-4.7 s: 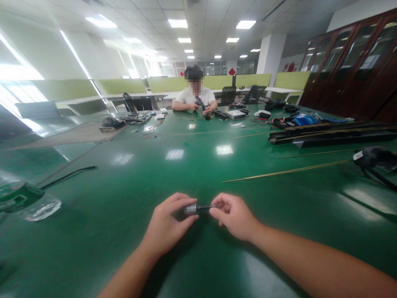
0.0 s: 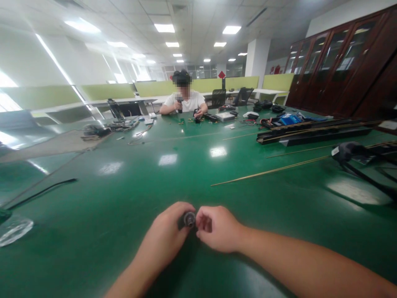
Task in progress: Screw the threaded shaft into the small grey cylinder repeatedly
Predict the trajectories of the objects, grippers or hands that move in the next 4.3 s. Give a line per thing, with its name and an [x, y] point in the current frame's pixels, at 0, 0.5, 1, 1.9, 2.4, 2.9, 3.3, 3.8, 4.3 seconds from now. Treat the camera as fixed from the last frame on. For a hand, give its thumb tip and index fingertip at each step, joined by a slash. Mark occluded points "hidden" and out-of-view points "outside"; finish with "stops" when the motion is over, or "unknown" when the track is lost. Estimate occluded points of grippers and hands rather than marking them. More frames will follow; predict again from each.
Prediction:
right hand: [201, 235]/[199, 231] [202, 235]/[199, 233] [202, 236]/[199, 232] [201, 232]/[197, 228] [201, 231]/[197, 226] [202, 226]/[197, 210] [200, 224]/[194, 219] [200, 223]/[194, 219] [200, 223]/[198, 219]

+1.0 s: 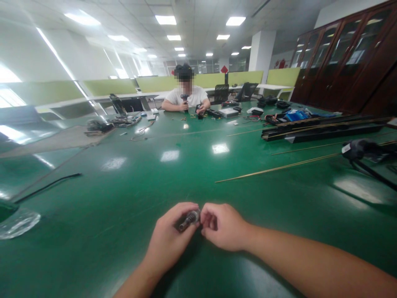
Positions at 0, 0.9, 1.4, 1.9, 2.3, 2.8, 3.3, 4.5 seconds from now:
small grey cylinder with threaded shaft: [190, 219] [193, 216] [194, 215] [198, 213] [198, 215] [197, 215] [196, 215] [189, 211]
left hand: [194, 221]/[199, 210] [199, 221]/[198, 210] [197, 221]/[197, 211] [200, 220]/[203, 206] [198, 220]/[200, 209] [198, 221]/[199, 209] [197, 220]/[198, 208] [191, 217]/[191, 204]
right hand: [207, 232]/[204, 228] [205, 228]/[202, 224] [206, 227]/[202, 222] [207, 222]/[202, 206] [205, 220]/[199, 215] [205, 219]/[198, 215] [205, 219]/[202, 215] [204, 211]/[206, 209]

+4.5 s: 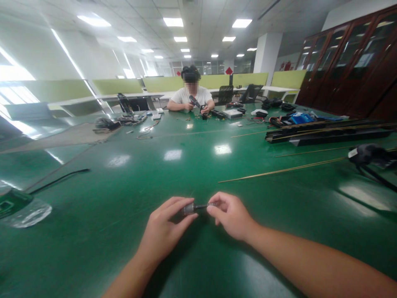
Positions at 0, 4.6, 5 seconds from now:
small grey cylinder with threaded shaft: [194, 209] [147, 218] [197, 219]
left hand: [195, 214]/[195, 202] [165, 223]/[163, 209] [205, 223]/[205, 215]
right hand: [208, 209]/[209, 207] [203, 229]/[204, 225] [210, 229]/[211, 227]

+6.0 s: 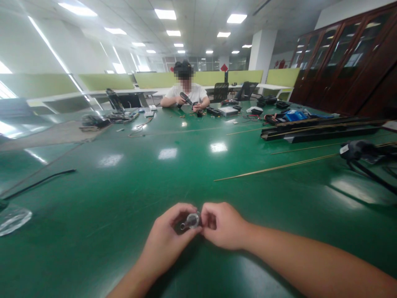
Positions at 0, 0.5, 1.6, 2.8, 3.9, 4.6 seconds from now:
left hand: [199, 226]/[197, 216] [196, 223]/[198, 210] [192, 219]/[194, 209] [196, 223]/[196, 214] [193, 222]/[194, 213] [190, 220]/[191, 211]
right hand: [205, 231]/[206, 229] [204, 232]/[205, 229] [207, 220]/[201, 204] [205, 221]/[199, 216] [202, 222]/[200, 216] [202, 217]/[202, 213]

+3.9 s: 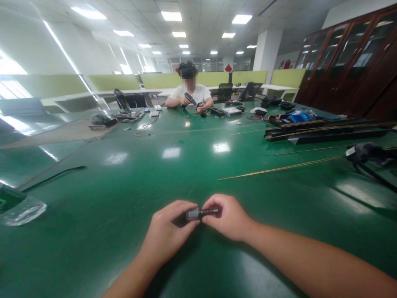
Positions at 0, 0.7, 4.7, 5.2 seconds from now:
right hand: [205, 219]/[203, 213] [205, 214]/[205, 211] [199, 222]/[204, 223] [199, 222]/[204, 223]

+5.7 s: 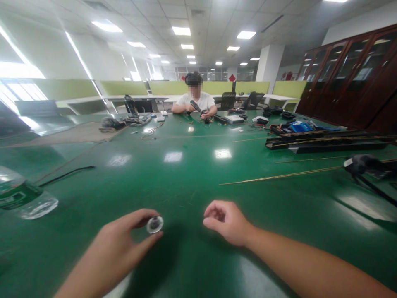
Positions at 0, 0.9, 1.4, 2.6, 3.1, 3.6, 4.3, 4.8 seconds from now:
right hand: [204, 223]/[206, 219] [210, 226]/[210, 222] [210, 227]/[211, 223] [211, 222]/[208, 209] [210, 220]/[207, 210] [209, 220]/[206, 214] stops

